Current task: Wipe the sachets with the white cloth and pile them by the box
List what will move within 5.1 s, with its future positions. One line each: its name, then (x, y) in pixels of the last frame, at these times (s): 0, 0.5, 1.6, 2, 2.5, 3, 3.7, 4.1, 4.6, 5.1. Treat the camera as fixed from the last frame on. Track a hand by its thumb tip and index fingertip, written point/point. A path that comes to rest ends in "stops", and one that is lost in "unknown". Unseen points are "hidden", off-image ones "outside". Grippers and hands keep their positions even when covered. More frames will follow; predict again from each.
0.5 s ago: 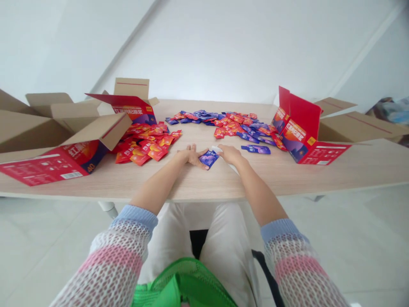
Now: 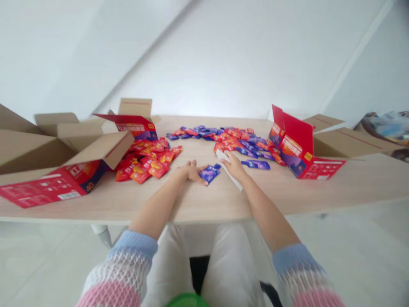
white cloth: (229, 170) (217, 177) (224, 175) (228, 172) (219, 177) (227, 173) (214, 176) (220, 175) (226, 168) (219, 169)
right hand: (222, 160)/(222, 156) (209, 173)/(208, 169) (214, 168)/(215, 164) (219, 162)/(219, 160) (210, 175)/(208, 172) (219, 164)/(222, 164) (205, 173)/(204, 171) (213, 167)/(215, 165) (219, 162)/(220, 159) (213, 169)/(216, 166)

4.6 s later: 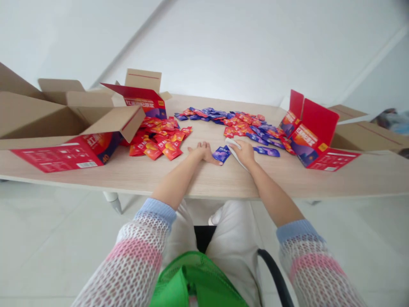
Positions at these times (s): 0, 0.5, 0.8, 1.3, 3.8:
white cloth: (235, 153) (228, 153) (233, 152) (229, 161) (238, 159)
left hand: (221, 167)/(212, 144) (217, 169)/(216, 147) (212, 171)/(216, 149) (217, 169)/(216, 151) (218, 164)/(217, 149)
right hand: (229, 146)/(229, 144) (222, 153)/(224, 150) (228, 150)/(231, 149) (224, 154)/(222, 150) (229, 154)/(228, 150)

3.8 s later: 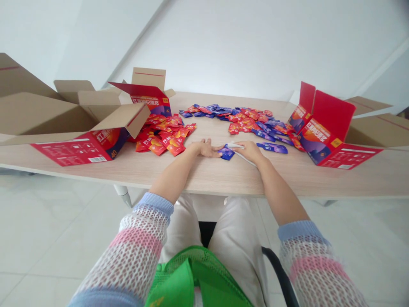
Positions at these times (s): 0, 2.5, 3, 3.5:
white cloth: (242, 153) (238, 154) (241, 155) (233, 158)
right hand: (232, 148)/(231, 144) (230, 154)/(230, 151) (229, 150)/(230, 148) (224, 159)/(223, 157)

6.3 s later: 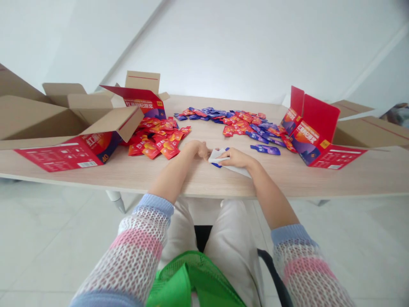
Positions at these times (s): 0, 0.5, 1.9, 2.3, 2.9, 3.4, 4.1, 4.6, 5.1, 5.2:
white cloth: (228, 163) (234, 163) (238, 157) (240, 157) (239, 158) (240, 157) (238, 153) (234, 152) (232, 155) (231, 160)
purple sachet: hidden (217, 158) (219, 156) (221, 156) (213, 144) (151, 104) (134, 128) (122, 145) stops
right hand: (220, 166)/(215, 164) (226, 161)/(223, 157) (228, 152)/(231, 148) (232, 150)/(236, 147) (233, 150)/(235, 148) (233, 150)/(235, 145) (232, 150)/(233, 147) (229, 150)/(230, 147) (225, 152)/(226, 149) (226, 152)/(226, 149)

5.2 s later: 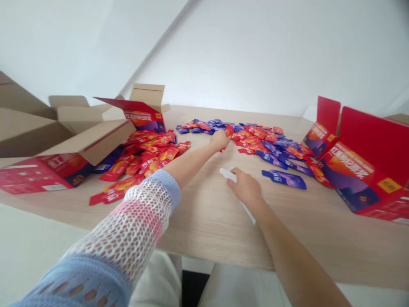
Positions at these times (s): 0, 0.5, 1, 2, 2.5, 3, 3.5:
white cloth: (236, 191) (249, 189) (220, 179) (232, 184) (234, 180) (217, 192) (237, 181)
red sachet: (227, 136) (201, 173) (215, 172) (211, 180) (210, 183) (207, 184) (213, 184)
left hand: (234, 141)/(227, 140) (206, 175)/(213, 172) (212, 176)/(220, 174) (207, 186)/(217, 182) (201, 187)/(214, 185) (200, 191)/(217, 186) (203, 188)/(217, 186)
right hand: (230, 179)/(231, 174) (245, 169)/(248, 170) (214, 180)/(214, 172) (223, 175)/(226, 172) (226, 176)/(229, 168) (210, 188)/(208, 177) (228, 174)/(232, 169)

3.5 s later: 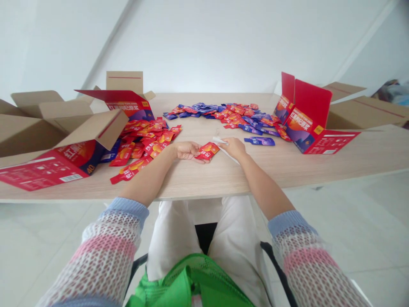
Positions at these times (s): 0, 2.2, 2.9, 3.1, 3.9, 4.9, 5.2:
white cloth: (225, 148) (221, 154) (208, 149) (205, 150) (224, 146) (214, 145) (217, 144)
right hand: (217, 144)/(219, 141) (211, 151)/(211, 148) (204, 154)/(204, 149) (203, 158)/(199, 153) (218, 146)/(218, 143) (211, 147)/(210, 145) (215, 145)/(214, 144)

